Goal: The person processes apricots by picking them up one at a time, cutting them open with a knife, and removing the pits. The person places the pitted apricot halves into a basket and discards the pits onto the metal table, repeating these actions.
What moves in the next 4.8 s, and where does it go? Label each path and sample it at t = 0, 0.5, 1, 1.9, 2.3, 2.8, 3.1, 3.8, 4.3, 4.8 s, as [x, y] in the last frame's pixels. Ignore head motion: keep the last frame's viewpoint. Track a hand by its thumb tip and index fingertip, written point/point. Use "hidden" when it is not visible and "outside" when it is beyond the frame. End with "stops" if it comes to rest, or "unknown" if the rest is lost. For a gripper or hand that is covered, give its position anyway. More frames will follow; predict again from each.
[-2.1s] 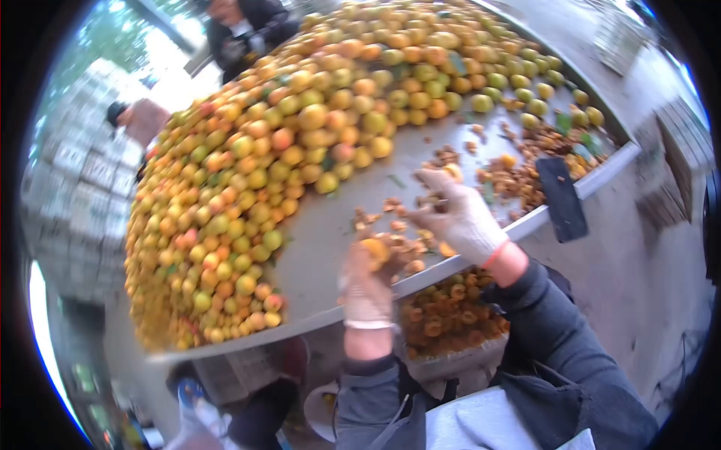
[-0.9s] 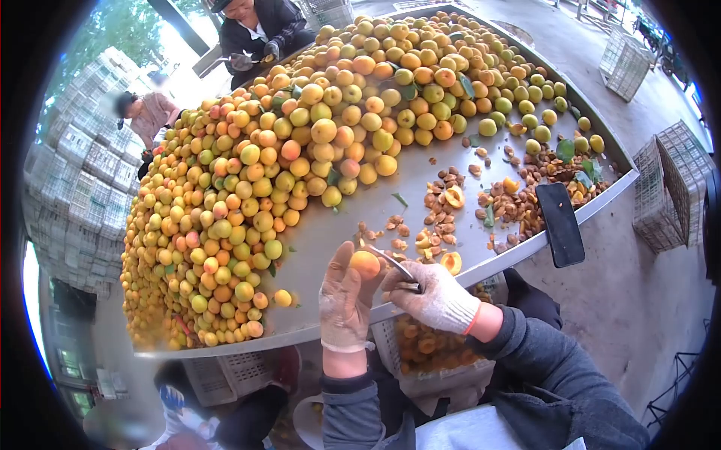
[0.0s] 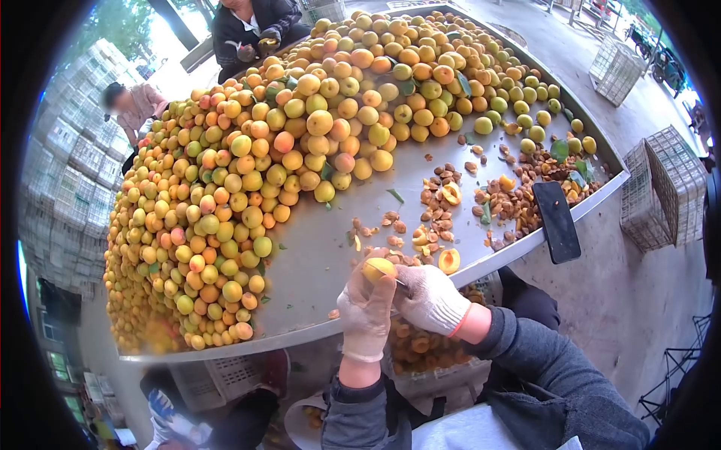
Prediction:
curved knife with red handle: [403, 286] [409, 285] [418, 285] [411, 285] [410, 284] [401, 285] [451, 254] [447, 227] [481, 218] [425, 276]
orange-yellow apricot: [379, 271] [388, 274] [396, 274] [395, 277] [394, 277] [399, 282] [365, 271] [398, 273] [397, 281] [394, 282]
left hand: [392, 277]/[379, 252] [403, 285]/[391, 260] [415, 285]/[390, 254] [415, 285]/[397, 258] [420, 285]/[390, 256] [419, 292]/[398, 256] [389, 275]/[366, 245] [385, 269]/[397, 252] [384, 267]/[395, 253] [376, 267]/[403, 265]
right hand: [392, 289]/[382, 278] [393, 298]/[385, 283] [397, 292]/[386, 278] [402, 292]/[393, 285] [400, 297]/[387, 289] [398, 311]/[389, 310] [423, 287]/[410, 276] [424, 241]/[416, 236] [442, 236]/[433, 229] [409, 289]/[407, 268]

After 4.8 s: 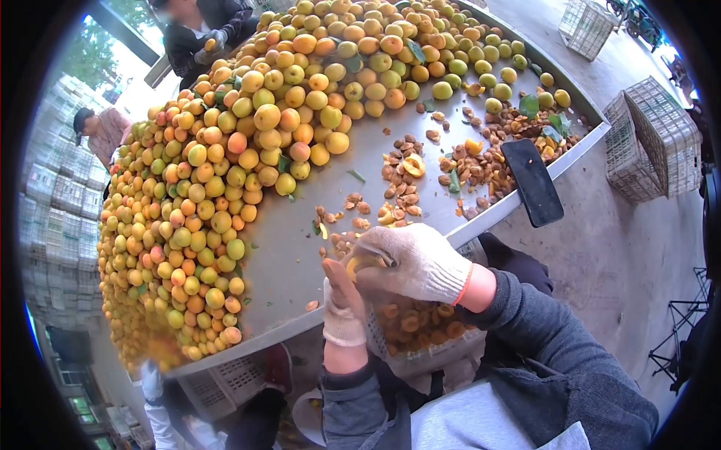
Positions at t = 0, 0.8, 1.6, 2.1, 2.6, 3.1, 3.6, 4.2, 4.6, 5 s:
curved knife with red handle: [383, 259] [454, 188] [432, 181] [425, 184] [434, 186] [419, 190] [374, 253] [427, 188] [381, 222] [367, 269]
orange-yellow apricot: [354, 269] [392, 276] [384, 276] [384, 283] [387, 277] [380, 272] [338, 263] hidden hidden hidden
yellow apricot: hidden hidden hidden hidden hidden hidden hidden hidden [247, 278] [298, 260]
left hand: [331, 256]/[365, 249] [372, 247]/[399, 265] [362, 246]/[392, 264] [360, 252]/[388, 272] [366, 256]/[379, 265] [352, 244]/[384, 251] [318, 250]/[347, 242] [226, 290]/[226, 288] [253, 282]/[239, 273] [293, 277]/[287, 239]
right hand: [366, 275]/[363, 253] [393, 198]/[388, 178] [406, 169]/[401, 154] [400, 171]/[404, 164] [395, 181]/[392, 173] [400, 173]/[399, 159] [354, 261]/[354, 243] [412, 160]/[396, 166] [361, 243]/[353, 237] [358, 285]/[350, 278]

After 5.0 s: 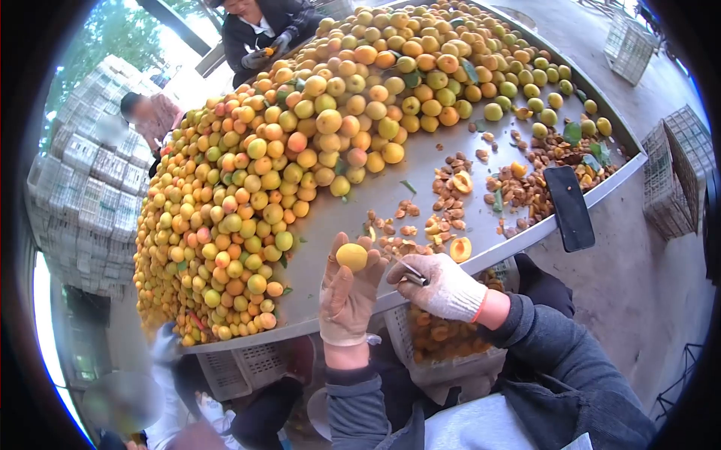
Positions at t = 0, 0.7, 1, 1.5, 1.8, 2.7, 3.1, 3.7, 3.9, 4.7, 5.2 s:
curved knife with red handle: [412, 272] [413, 275] [414, 269] [416, 278] [416, 277] [444, 232] [438, 232] [424, 244] [488, 204] [457, 211] [473, 207]
yellow apricot: [351, 256] [389, 264] [378, 258] [386, 257] [398, 264] [373, 262] [408, 269] [394, 261] [407, 268] [409, 265] [410, 262]
left hand: [346, 271]/[343, 236] [381, 273]/[388, 240] [373, 270]/[371, 238] [380, 268]/[378, 239] [404, 275]/[387, 245] [386, 266]/[365, 244] [406, 279]/[402, 252] [393, 266]/[396, 245] [389, 260]/[403, 246] [423, 255]/[427, 247] [395, 245]/[417, 235]
right hand: [402, 286]/[395, 279] [405, 284]/[399, 274] [404, 289]/[391, 276] [409, 288]/[395, 273] [409, 285]/[396, 278] [418, 268]/[411, 259] [417, 255]/[410, 251] [403, 257]/[394, 236] [450, 202]/[443, 190] [429, 221]/[422, 208] [464, 181]/[463, 172]

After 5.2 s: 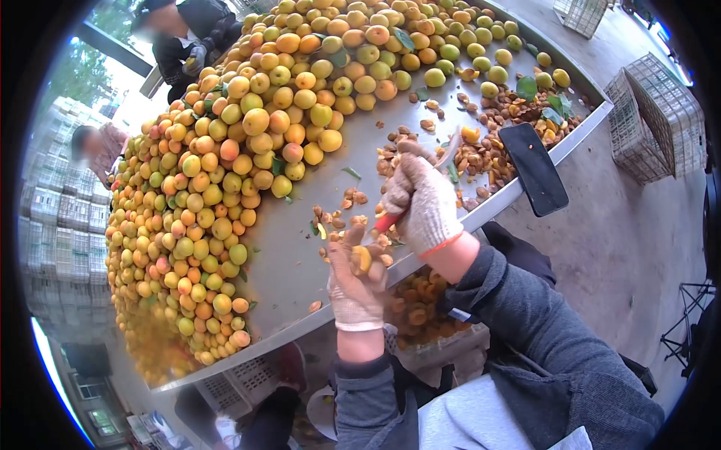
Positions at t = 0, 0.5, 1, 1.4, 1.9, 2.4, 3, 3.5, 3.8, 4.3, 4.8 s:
curved knife with red handle: [419, 186] [356, 242] [367, 221] [401, 196] [363, 239] [365, 266] [355, 275] [363, 274] [365, 273] [369, 242] [376, 213]
yellow apricot: [359, 259] [339, 250] [337, 263] [411, 307] hidden hidden hidden hidden hidden hidden hidden
orange apricot: hidden hidden hidden hidden [256, 291] [315, 260] [313, 261] [335, 266] [335, 263] [304, 266] [350, 263]
left hand: [338, 243]/[363, 227] [339, 254]/[334, 231] [326, 265]/[328, 242] [336, 312]/[326, 289] [255, 295]/[248, 283] [293, 270]/[304, 236] [302, 276]/[301, 241] [333, 274]/[314, 244] [348, 273]/[323, 241] [322, 268]/[306, 246] [342, 262]/[341, 240]
right hand: [404, 159]/[401, 148] [348, 260]/[346, 237] [362, 232]/[364, 213] [367, 197]/[362, 191] [346, 264]/[338, 259] [363, 281]/[357, 269] [353, 289]/[344, 278] [359, 279]/[340, 268] [360, 273]/[346, 259] [364, 276]/[354, 270] [358, 252]/[353, 239]

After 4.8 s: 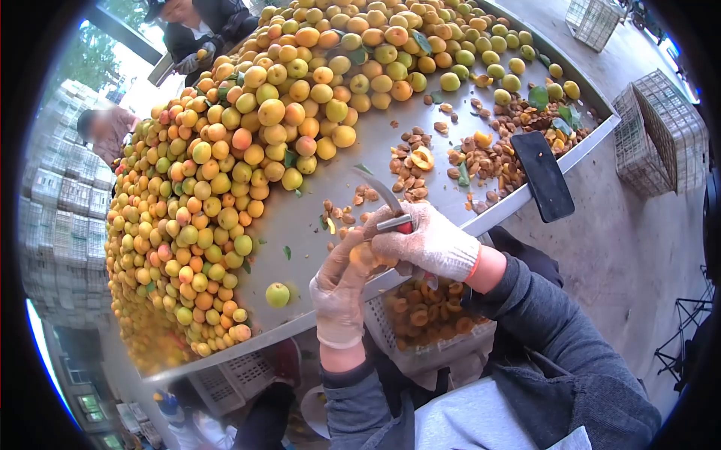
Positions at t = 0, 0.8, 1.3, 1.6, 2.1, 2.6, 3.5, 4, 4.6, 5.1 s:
curved knife with red handle: [394, 208] [372, 232] [361, 242] [355, 245] [363, 246] [378, 213] [413, 181] [394, 206] [381, 258] [371, 268]
orange apricot: [365, 256] [347, 240] [339, 244] [342, 249] [331, 247] [348, 251] hidden hidden hidden hidden
golden apricot: hidden hidden hidden hidden [232, 335] [232, 335] [250, 314] [259, 305] [339, 245] [339, 267]
left hand: [357, 256]/[356, 234] [348, 251]/[337, 231] [336, 247]/[334, 231] [341, 245]/[339, 230] [320, 251]/[325, 236] [336, 250]/[337, 235] [248, 308]/[238, 303] [263, 305]/[253, 296] [321, 256]/[328, 223] [350, 271]/[336, 238]
right hand: [376, 245]/[369, 233] [359, 260]/[352, 227] [357, 264]/[347, 235] [358, 267]/[345, 240] [365, 251]/[350, 231] [370, 224]/[363, 205] [384, 202]/[377, 191] [373, 234]/[368, 225] [374, 273]/[369, 262] [373, 275]/[363, 271]

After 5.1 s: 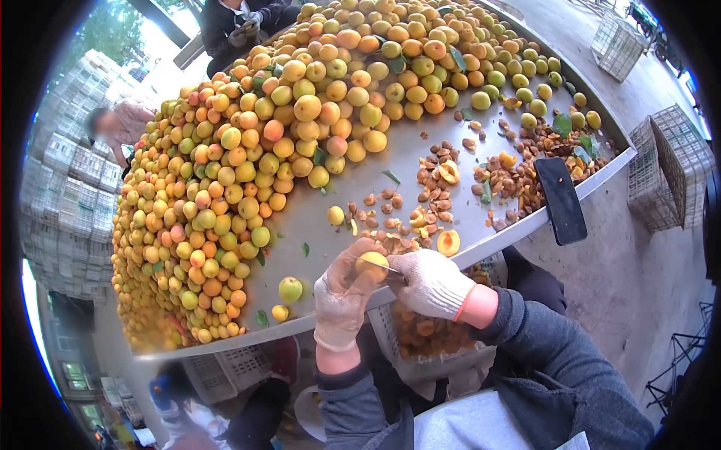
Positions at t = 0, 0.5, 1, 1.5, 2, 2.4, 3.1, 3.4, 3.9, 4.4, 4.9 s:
curved knife with red handle: [394, 272] [395, 271] [401, 266] [402, 268] [411, 252] [436, 221] [507, 209] [476, 202] [480, 179] [441, 208] [405, 234]
golden apricot: [372, 267] [375, 266] [380, 264] [377, 263] [340, 259] [388, 259] [421, 272] [428, 272] [392, 259] [379, 246] [384, 242]
left hand: [378, 272]/[366, 239] [403, 273]/[367, 240] [404, 272]/[372, 241] [403, 265]/[375, 239] [371, 263]/[352, 234] [382, 255]/[370, 233] [391, 250]/[421, 249] [407, 250]/[421, 246] [371, 239]/[384, 225] [359, 237]/[362, 224] [375, 246]/[370, 225]
right hand: [396, 279]/[386, 274] [396, 278]/[388, 271] [396, 281]/[381, 262] [394, 275]/[386, 266] [406, 279]/[394, 274] [407, 249]/[399, 242] [460, 203]/[455, 183] [430, 212]/[422, 191] [446, 175]/[440, 161] [391, 257]/[394, 246] [391, 243]/[398, 234]

